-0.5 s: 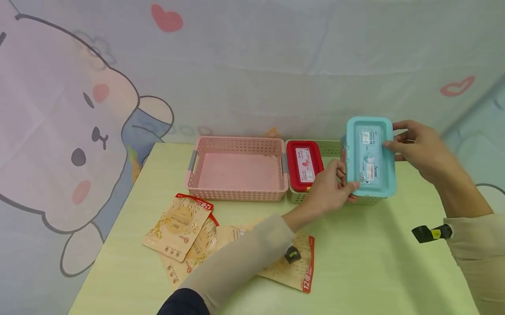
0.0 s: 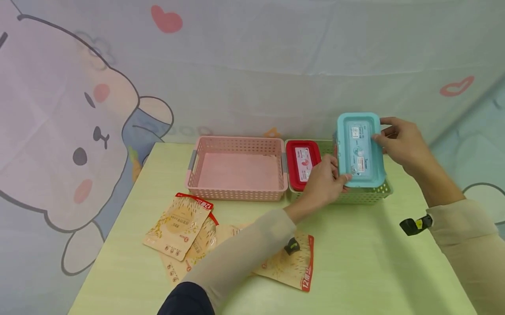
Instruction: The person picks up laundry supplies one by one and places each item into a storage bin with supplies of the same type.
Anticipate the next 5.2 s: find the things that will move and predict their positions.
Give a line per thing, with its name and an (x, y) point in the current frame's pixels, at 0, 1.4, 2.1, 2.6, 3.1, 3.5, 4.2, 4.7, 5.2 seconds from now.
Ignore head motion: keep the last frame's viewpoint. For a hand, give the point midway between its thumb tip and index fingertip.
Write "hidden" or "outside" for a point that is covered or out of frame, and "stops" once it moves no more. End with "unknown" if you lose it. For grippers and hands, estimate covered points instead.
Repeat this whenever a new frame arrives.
light blue lidded box: (361, 151) (346, 158) (342, 162) stops
left hand: (339, 170) (328, 172) (324, 176) (325, 170) (324, 170) (324, 172) (323, 178) stops
right hand: (365, 129) (349, 140) (345, 147) (341, 150) stops

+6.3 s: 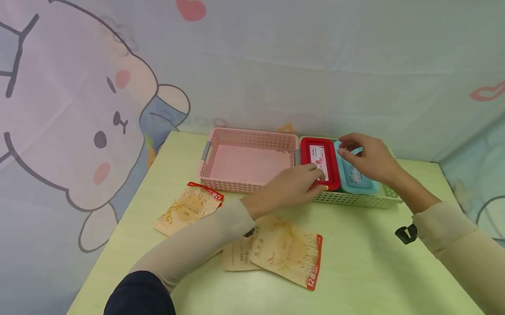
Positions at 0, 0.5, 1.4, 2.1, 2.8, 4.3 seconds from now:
yellow pouch with red strip: (286, 250) (286, 250) (286, 250) (286, 250) (287, 249) (292, 224)
left hand: (316, 183) (298, 197) (270, 206) (267, 214) (269, 215) (266, 221)
right hand: (331, 148) (319, 161) (293, 196) (287, 217) (289, 223) (297, 206)

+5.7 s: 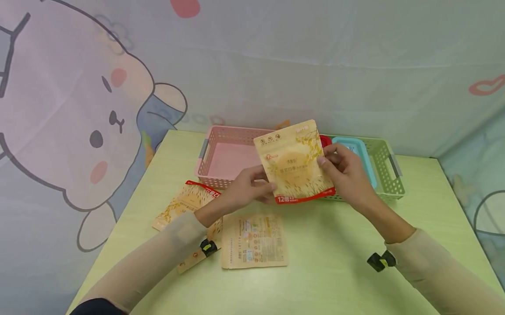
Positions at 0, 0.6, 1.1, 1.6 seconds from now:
yellow pouch with red strip: (294, 163) (292, 141) (288, 133) (281, 129)
left hand: (275, 178) (265, 157) (261, 147) (256, 140)
right hand: (314, 160) (312, 144) (308, 138) (306, 131)

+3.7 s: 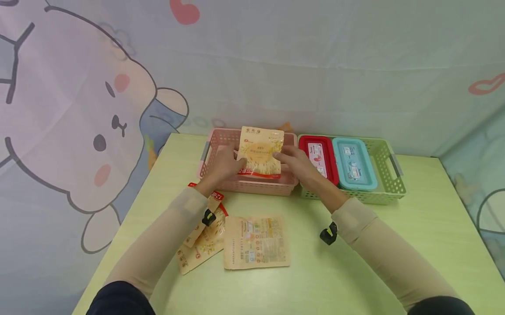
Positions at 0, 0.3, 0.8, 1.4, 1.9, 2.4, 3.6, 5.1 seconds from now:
yellow pouch with red strip: (260, 152) (260, 155) (263, 158) (265, 163) stops
left hand: (243, 155) (243, 154) (248, 162) (250, 169) (251, 173) (251, 174) (253, 159) (246, 198)
right hand: (274, 151) (269, 153) (266, 156) (266, 161) (265, 163) (265, 164) (264, 161) (261, 180)

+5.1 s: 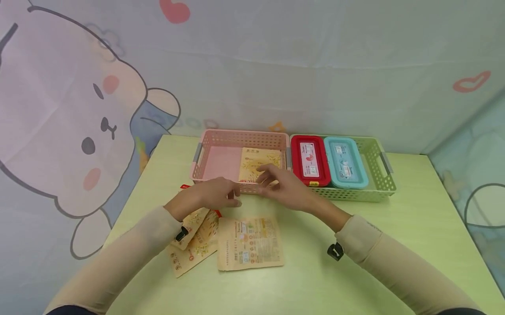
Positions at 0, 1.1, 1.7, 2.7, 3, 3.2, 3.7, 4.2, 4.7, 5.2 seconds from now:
yellow pouch with printed label: (250, 243) (250, 243) (250, 242) (253, 239) (254, 238) (256, 234) (259, 225) (263, 210) (263, 196) (264, 176)
left hand: (239, 198) (234, 217) (236, 216) (242, 212) (245, 210) (246, 207) (244, 210) (243, 210) (241, 202) (245, 188)
right hand: (254, 181) (248, 212) (248, 215) (255, 214) (258, 213) (261, 211) (265, 205) (269, 194) (274, 183) (279, 168)

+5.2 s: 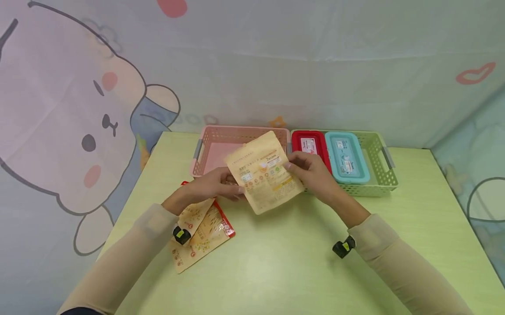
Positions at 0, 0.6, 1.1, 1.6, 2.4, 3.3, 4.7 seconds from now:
yellow pouch with printed label: (264, 172) (265, 161) (262, 157) (260, 149) (250, 128) (239, 127) (228, 148)
left hand: (246, 185) (246, 172) (240, 169) (237, 158) (224, 136) (215, 133) (209, 148)
right hand: (280, 164) (282, 157) (279, 156) (281, 151) (272, 134) (260, 131) (245, 152)

